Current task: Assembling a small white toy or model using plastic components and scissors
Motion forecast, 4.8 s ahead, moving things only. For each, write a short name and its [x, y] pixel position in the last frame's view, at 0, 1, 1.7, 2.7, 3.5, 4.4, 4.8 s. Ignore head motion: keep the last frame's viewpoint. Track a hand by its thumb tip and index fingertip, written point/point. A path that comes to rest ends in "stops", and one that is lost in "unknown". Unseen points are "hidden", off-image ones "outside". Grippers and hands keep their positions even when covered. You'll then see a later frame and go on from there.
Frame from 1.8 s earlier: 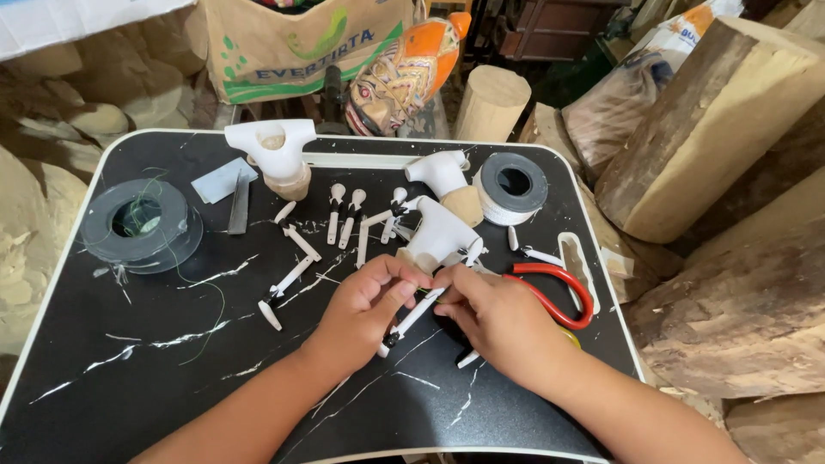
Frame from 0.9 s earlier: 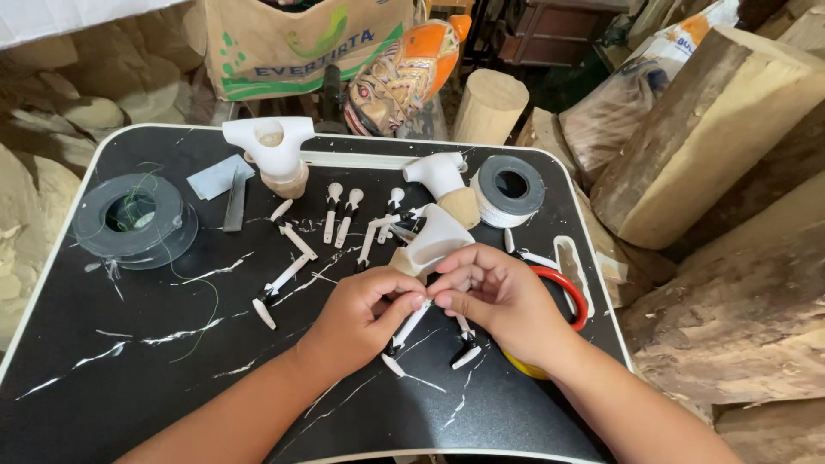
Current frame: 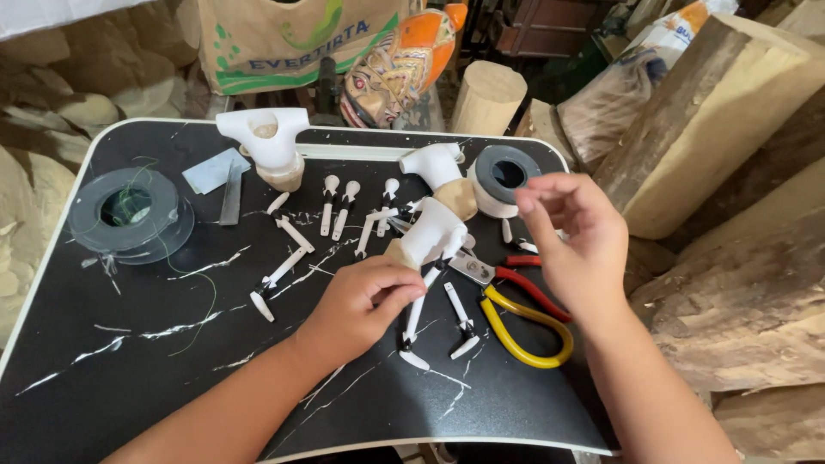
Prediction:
white puppet torso with jointed arm: [428, 237] [381, 224] [386, 227] [388, 227] [368, 213] stops
spool of white string: [504, 179] [504, 179] [504, 179] [546, 144] [494, 176] [456, 223] [494, 197]
left hand: [417, 287]/[427, 283] [388, 258]/[387, 264] [381, 267]/[384, 268] [388, 271]/[392, 270] [382, 270]/[384, 274] [398, 275]/[407, 271] [387, 268]/[398, 271]
right hand: [521, 202]/[534, 182] [473, 229]/[471, 192] [525, 242]/[520, 244] [527, 196]/[558, 184] [485, 230]/[516, 202] [469, 267]/[480, 251] [555, 225]/[519, 202]

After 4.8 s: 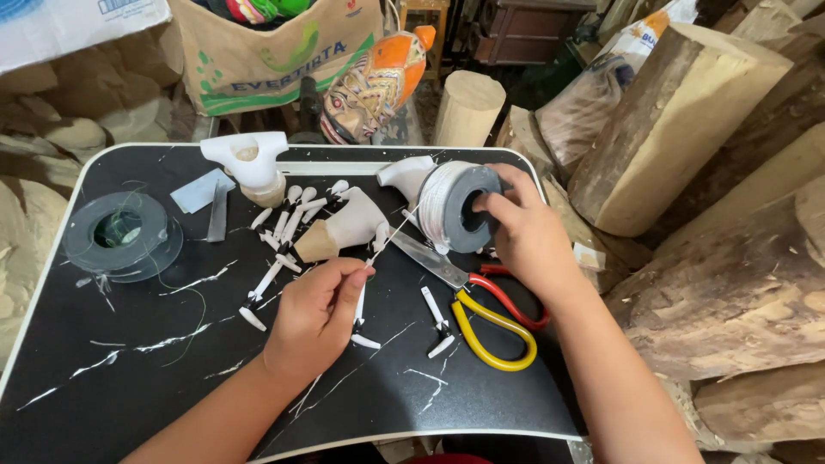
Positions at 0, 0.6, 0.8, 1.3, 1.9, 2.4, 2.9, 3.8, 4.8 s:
spool of white string: [460, 206] [515, 211] [511, 212] [493, 213] [484, 203] [505, 196] [501, 215] stops
length of white string: hidden hidden hidden hidden hidden hidden [404, 293] [400, 322] [383, 338]
left hand: [360, 276]/[371, 279] [358, 301]/[331, 328] [343, 288]/[307, 329] [340, 279]/[356, 288] [322, 370]/[332, 369] [310, 361]/[324, 354] [333, 457]/[346, 401] [410, 260]/[411, 249] [413, 243]/[417, 241]
right hand: [516, 230]/[482, 210] [537, 200]/[558, 213] [530, 198]/[506, 183] [508, 206]/[466, 195] [454, 220]/[460, 200] [509, 232]/[484, 185] [444, 229]/[434, 224] [440, 240]/[430, 235] [487, 325]/[479, 282]

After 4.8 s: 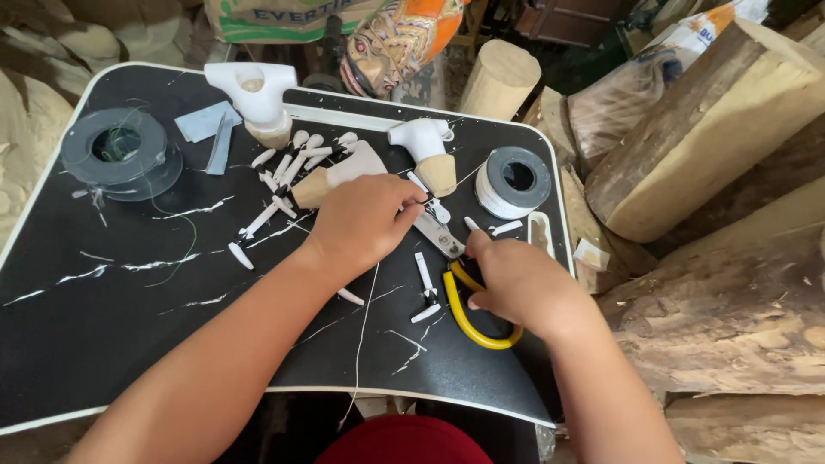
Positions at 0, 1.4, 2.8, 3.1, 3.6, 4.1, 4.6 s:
scissors with red and yellow handles: [462, 268] [502, 303] [467, 263] [465, 262] [466, 260] [468, 257] [475, 260]
length of white string: [370, 296] [356, 295] [353, 307] [352, 308] [354, 313] [356, 315] [357, 292]
left hand: [416, 206]/[421, 205] [396, 194]/[404, 202] [363, 194]/[373, 201] [360, 193]/[374, 200] [361, 194]/[375, 200] [365, 205]/[387, 204] [364, 184]/[386, 175]
right hand: [477, 302]/[477, 258] [536, 339]/[478, 305] [508, 241]/[447, 261] [503, 240]/[442, 263] [508, 238]/[443, 263] [511, 234]/[445, 258] [524, 238]/[453, 277]

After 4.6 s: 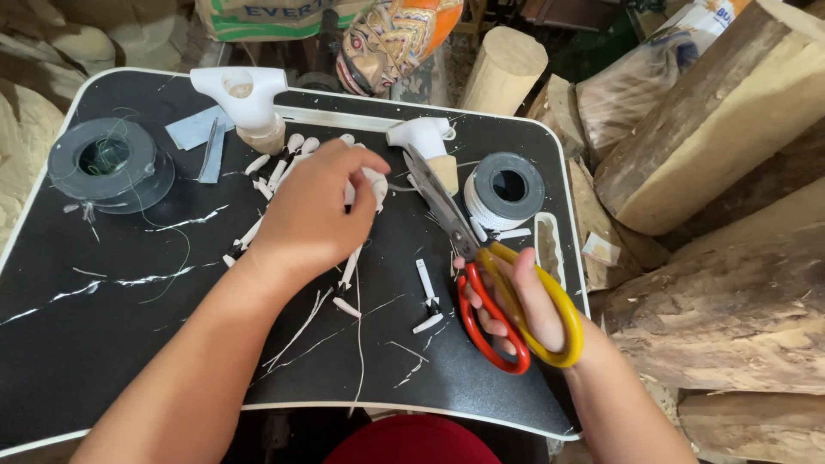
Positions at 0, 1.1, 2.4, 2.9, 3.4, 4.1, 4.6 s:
scissors with red and yellow handles: [480, 264] [441, 296] stops
length of white string: [358, 296] [353, 303] [395, 237] [398, 268] [399, 278] [385, 291] [394, 295]
left hand: [363, 185]/[386, 174] [415, 237]/[429, 223] [368, 223]/[354, 227] [393, 246]/[385, 246] [389, 248]/[386, 249] [386, 241]/[367, 254] [377, 226]/[377, 228]
right hand: [532, 238]/[458, 278] [429, 275]/[456, 201] [427, 233]/[456, 196] [399, 251]/[396, 230] [385, 269]/[390, 236] [385, 252]/[385, 226] [394, 251]/[392, 240]

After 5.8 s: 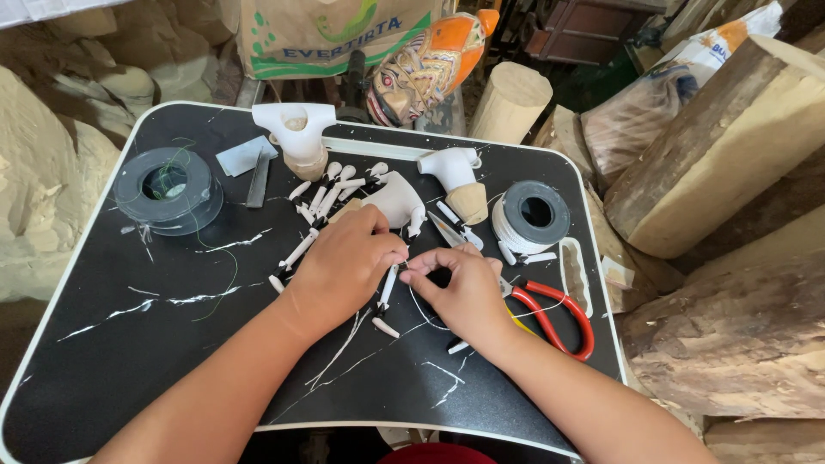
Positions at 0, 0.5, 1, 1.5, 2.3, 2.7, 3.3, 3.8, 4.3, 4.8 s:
length of white string: [423, 314] [420, 269] [406, 253] [414, 263] [441, 270] [427, 285] [439, 253] [445, 256] [456, 251] [445, 271]
left hand: [397, 250]/[388, 266] [369, 214]/[384, 212] [301, 184]/[312, 178] [309, 182]/[315, 175] [435, 260]/[411, 230] [439, 261]/[419, 229] [379, 261]/[391, 244] [384, 258]/[388, 244] [376, 257]/[380, 272] [382, 254]/[383, 265]
right hand: [404, 278]/[410, 272] [443, 307]/[440, 288] [506, 281]/[502, 281] [494, 285]/[484, 274] [437, 285]/[446, 233] [436, 273]/[441, 258] [483, 230]/[486, 222] [500, 218]/[502, 213] [536, 199]/[531, 205] [469, 233]/[462, 228]

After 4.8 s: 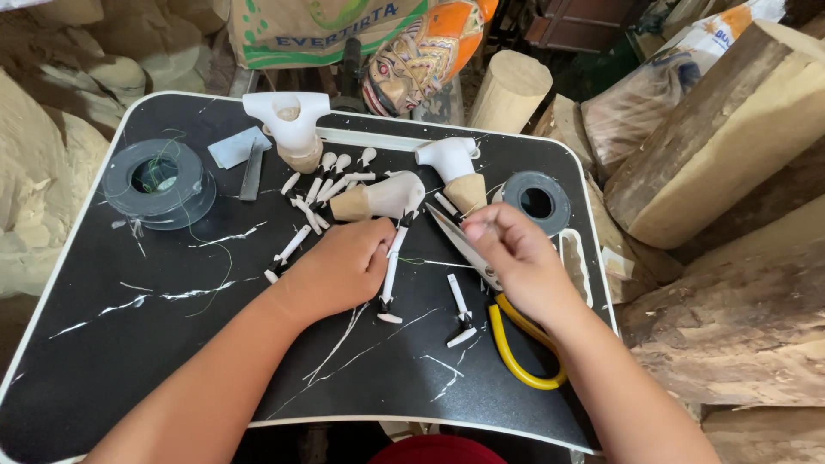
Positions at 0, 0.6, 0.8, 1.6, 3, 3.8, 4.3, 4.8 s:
white puppet torso with jointed arm: [389, 198] [401, 208] [405, 211] [406, 215] [418, 211] stops
length of white string: [445, 264] [437, 269] [449, 272] [476, 264] [435, 271] [435, 268] [442, 272] [452, 272]
left hand: [381, 247]/[382, 258] [393, 252]/[393, 256] [399, 259]/[394, 265] [404, 272]/[403, 278] [417, 266]/[416, 274] [414, 256]/[427, 272] [433, 274]/[439, 242] [421, 270]/[432, 279]
right hand: [469, 225]/[462, 220] [449, 243]/[440, 248] [462, 222]/[448, 227] [534, 201]/[517, 204] [448, 283]/[444, 279] [432, 276]/[438, 278] [433, 280]/[438, 283] [436, 301]/[436, 282]

